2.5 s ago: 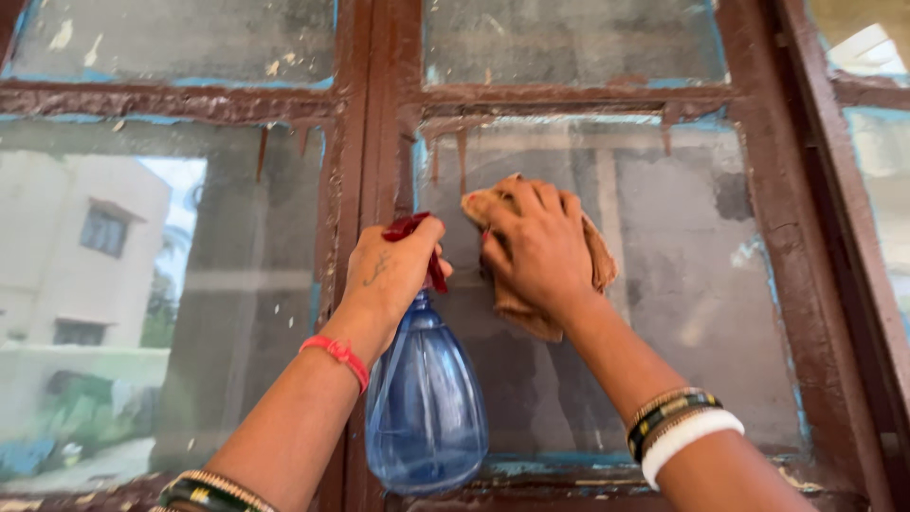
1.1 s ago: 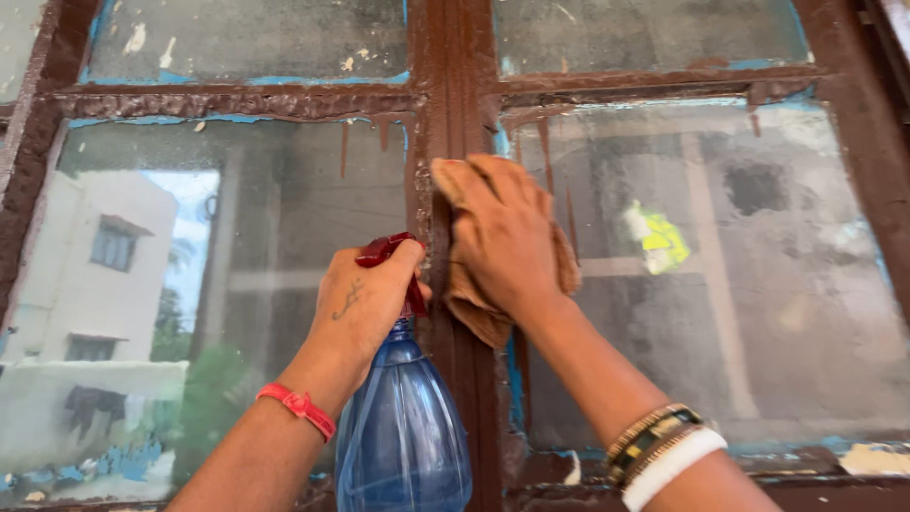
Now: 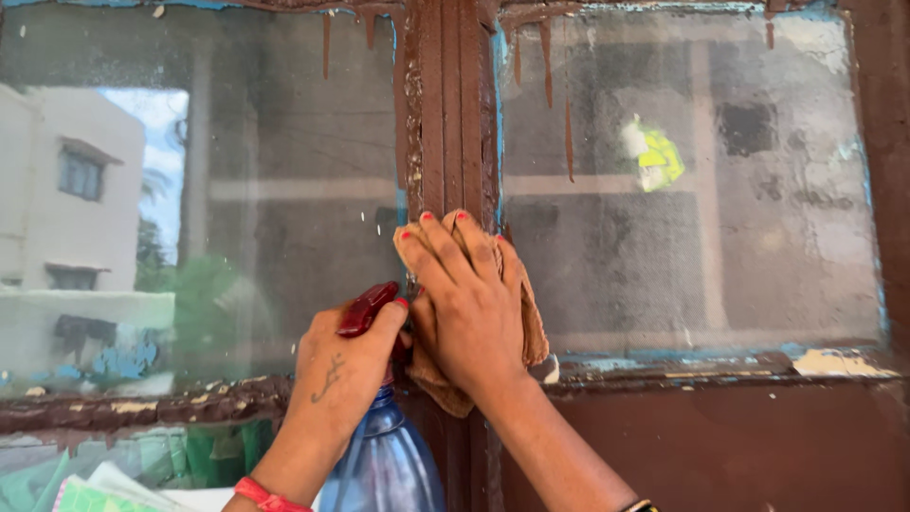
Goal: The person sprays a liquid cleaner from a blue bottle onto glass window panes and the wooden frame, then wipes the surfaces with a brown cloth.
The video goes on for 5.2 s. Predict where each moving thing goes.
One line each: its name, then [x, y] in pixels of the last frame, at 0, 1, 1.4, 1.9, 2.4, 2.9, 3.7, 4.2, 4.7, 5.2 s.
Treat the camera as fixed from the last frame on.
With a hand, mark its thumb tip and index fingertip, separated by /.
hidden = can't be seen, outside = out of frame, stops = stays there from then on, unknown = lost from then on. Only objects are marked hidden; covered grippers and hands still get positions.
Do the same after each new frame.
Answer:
blue spray bottle with red trigger: [378, 434] outside outside outside outside outside outside outside outside outside
brown cloth: [469, 313] [472, 402] [465, 362] [463, 456] outside outside outside outside outside outside
left hand: [396, 302]/[402, 330] [389, 414]/[387, 409] [377, 441]/[374, 447] [376, 476]/[362, 485] outside outside outside outside outside outside
right hand: [423, 291]/[406, 233] [426, 380]/[397, 327] [424, 348]/[395, 295] [430, 435]/[400, 375] outside/[407, 469] [418, 507]/[410, 433] outside/[402, 510] outside outside outside

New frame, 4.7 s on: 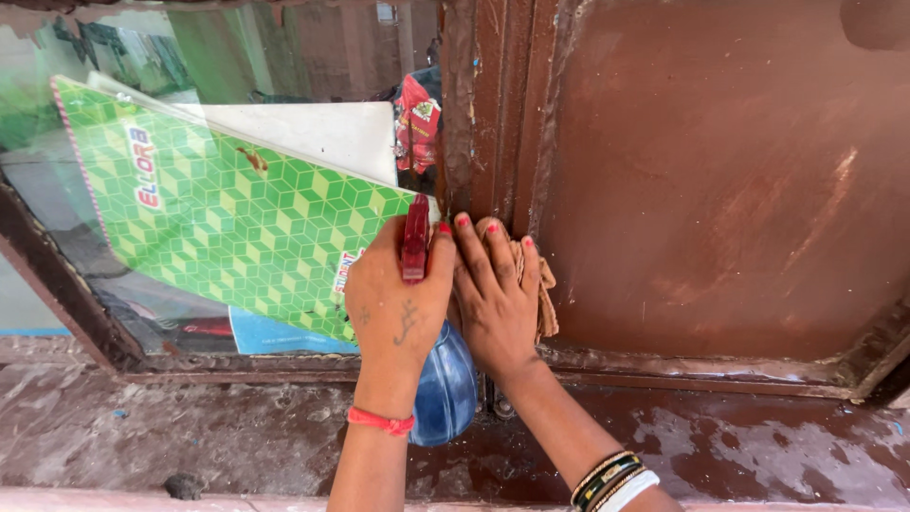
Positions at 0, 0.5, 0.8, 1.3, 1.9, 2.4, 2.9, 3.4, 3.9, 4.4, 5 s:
blue spray bottle with red trigger: [439, 358] [456, 358] [488, 353] [550, 362] [600, 367] [667, 366] [693, 353] [687, 369] [740, 363] [709, 333] [686, 317]
brown cloth: [503, 289] [545, 250] [559, 249] [582, 302] [580, 309] [670, 334] [754, 327] [721, 326] [870, 271] [746, 282] [777, 232]
left hand: [442, 231]/[429, 234] [454, 231]/[439, 233] [486, 225]/[468, 234] [542, 234]/[520, 241] [589, 234]/[565, 244] [672, 246]/[647, 250] [710, 264]/[673, 253] [691, 267]/[668, 276] [749, 261]/[727, 266] [709, 221]/[691, 232] [696, 189]/[680, 199]
right hand: [451, 283]/[450, 237] [543, 241]/[533, 188] [534, 244]/[530, 206] [549, 306]/[537, 269] [538, 328]/[532, 287] [640, 346]/[624, 307] [730, 325]/[746, 277] [693, 321]/[681, 281] [850, 267]/[891, 213] [717, 278]/[713, 232] [742, 228]/[747, 181]

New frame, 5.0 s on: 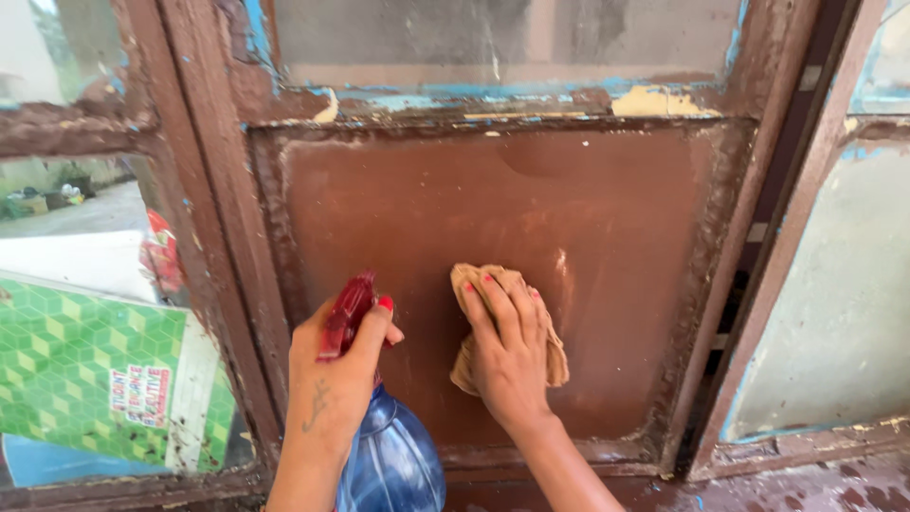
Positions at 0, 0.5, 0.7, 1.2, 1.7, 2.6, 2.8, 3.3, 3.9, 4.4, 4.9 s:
blue spray bottle with red trigger: [381, 427] [309, 420] [297, 419] [237, 428] [167, 449] [94, 411] [94, 407] [51, 355] [52, 322] [58, 262] [66, 232]
brown cloth: [506, 330] [431, 285] [409, 346] [369, 298] [368, 298] [222, 244] [230, 291] [196, 168] [207, 185] [211, 151] [305, 73]
left hand: [385, 304]/[387, 311] [302, 313]/[314, 326] [293, 313]/[303, 319] [240, 319]/[249, 322] [172, 337]/[177, 336] [93, 262]/[101, 261] [92, 257]/[99, 250] [50, 187]/[72, 194] [55, 141]/[76, 150] [38, 73]/[77, 85] [41, 42]/[77, 66]
right hand: [482, 327]/[472, 286] [405, 286]/[391, 239] [379, 344]/[351, 303] [347, 299]/[324, 251] [354, 290]/[336, 242] [190, 234]/[137, 183] [196, 304]/[155, 255] [152, 133]/[79, 81] [156, 165]/[115, 115] [162, 145]/[113, 87] [281, 37]/outside

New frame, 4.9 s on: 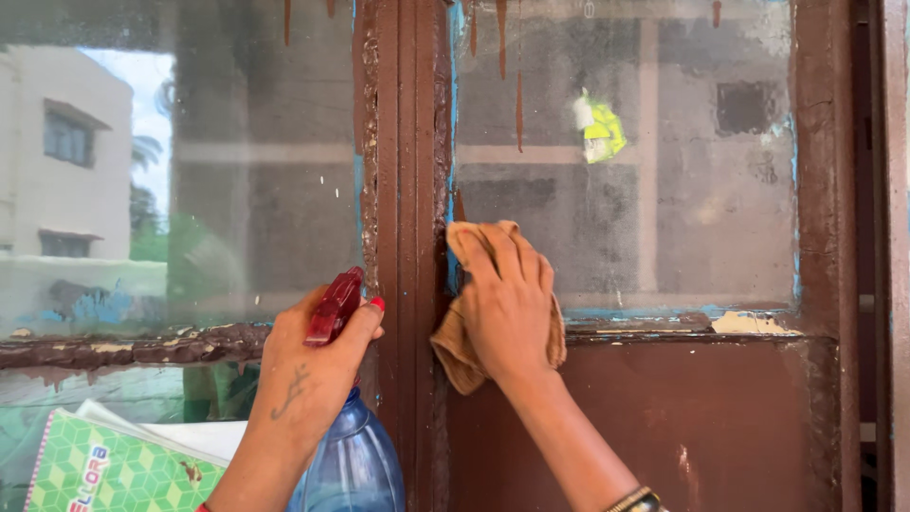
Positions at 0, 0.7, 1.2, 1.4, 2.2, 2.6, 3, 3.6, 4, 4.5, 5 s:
blue spray bottle with red trigger: [348, 434] [541, 403] [556, 399] [580, 392] [582, 365] [610, 349] [576, 341] [620, 298] [576, 279] [507, 288] [447, 298]
brown cloth: [498, 306] [647, 297] [680, 251] [641, 271] [649, 237] [751, 221] [669, 217] [768, 180] [728, 168] [661, 194] [549, 245]
left hand: [372, 303]/[368, 310] [559, 273]/[557, 288] [575, 270]/[570, 285] [600, 259]/[593, 279] [607, 234]/[600, 249] [643, 222]/[631, 240] [607, 216]/[599, 235] [661, 164]/[652, 190] [627, 145]/[614, 171] [548, 161]/[537, 186] [483, 171]/[478, 193]
right hand: [481, 282]/[472, 234] [624, 280]/[627, 222] [660, 225]/[676, 175] [606, 262]/[599, 212] [612, 217]/[607, 170] [718, 196]/[718, 148] [631, 192]/[627, 148] [741, 151]/[740, 102] [704, 137]/[718, 89] [629, 167]/[629, 116] [507, 230]/[498, 180]

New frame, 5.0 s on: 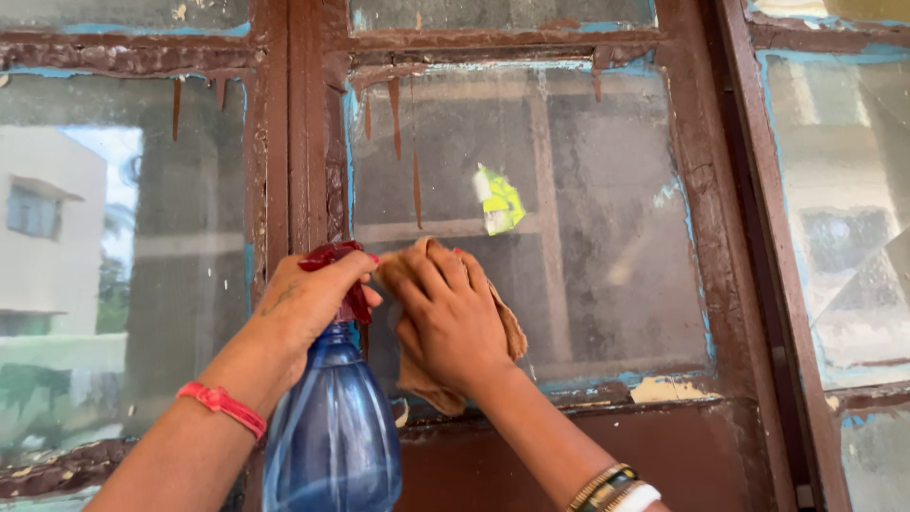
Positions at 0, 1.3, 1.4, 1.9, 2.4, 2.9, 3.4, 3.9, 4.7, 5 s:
blue spray bottle with red trigger: [334, 398] [199, 406] [192, 405] [203, 398] [238, 366] [284, 374] [339, 361] [385, 353] [482, 322] [504, 325]
brown cloth: [451, 327] [307, 294] [305, 254] [317, 332] [321, 197] [406, 241] [409, 244] [511, 180] [583, 172] [578, 217]
left hand: [369, 259]/[370, 279] [232, 256]/[243, 276] [230, 256]/[238, 278] [229, 241]/[242, 264] [259, 218]/[271, 241] [306, 231]/[306, 256] [352, 223]/[354, 245] [398, 221]/[400, 239] [489, 190]/[486, 214] [512, 195]/[508, 215]
right hand: [407, 314]/[391, 265] [264, 269]/[244, 227] [263, 226]/[238, 182] [265, 316]/[242, 264] [279, 165]/[265, 117] [377, 212]/[366, 168] [366, 220]/[345, 180] [471, 151]/[465, 110] [556, 141]/[561, 96] [542, 195]/[546, 145]

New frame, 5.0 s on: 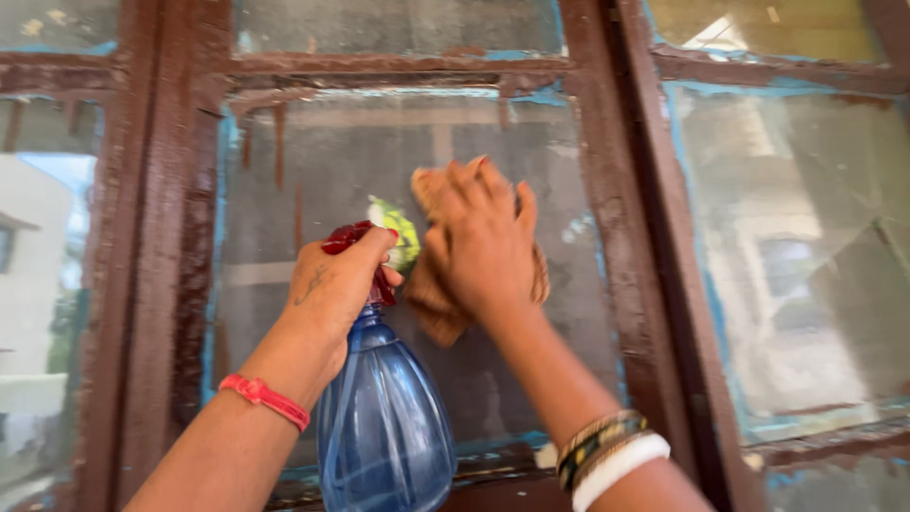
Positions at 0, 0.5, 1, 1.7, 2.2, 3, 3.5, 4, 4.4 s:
blue spray bottle with red trigger: [380, 384] [448, 389] [520, 436] [560, 410] [547, 365] [453, 376] [403, 393] [375, 385] [352, 400]
brown cloth: [476, 256] [572, 255] [603, 361] [649, 303] [617, 221] [561, 228] [524, 250] [476, 301] [483, 235]
left hand: [390, 233]/[391, 255] [464, 242]/[460, 266] [533, 279]/[532, 310] [573, 258]/[571, 281] [557, 208]/[546, 233] [464, 225]/[465, 245] [413, 241]/[417, 263] [373, 230]/[372, 263] [364, 248]/[366, 278]
right hand: [437, 232]/[438, 178] [539, 225]/[535, 174] [559, 339]/[550, 283] [609, 269]/[611, 215] [582, 186]/[580, 138] [521, 195]/[520, 147] [481, 219]/[474, 171] [427, 279]/[411, 220] [449, 196]/[454, 146]

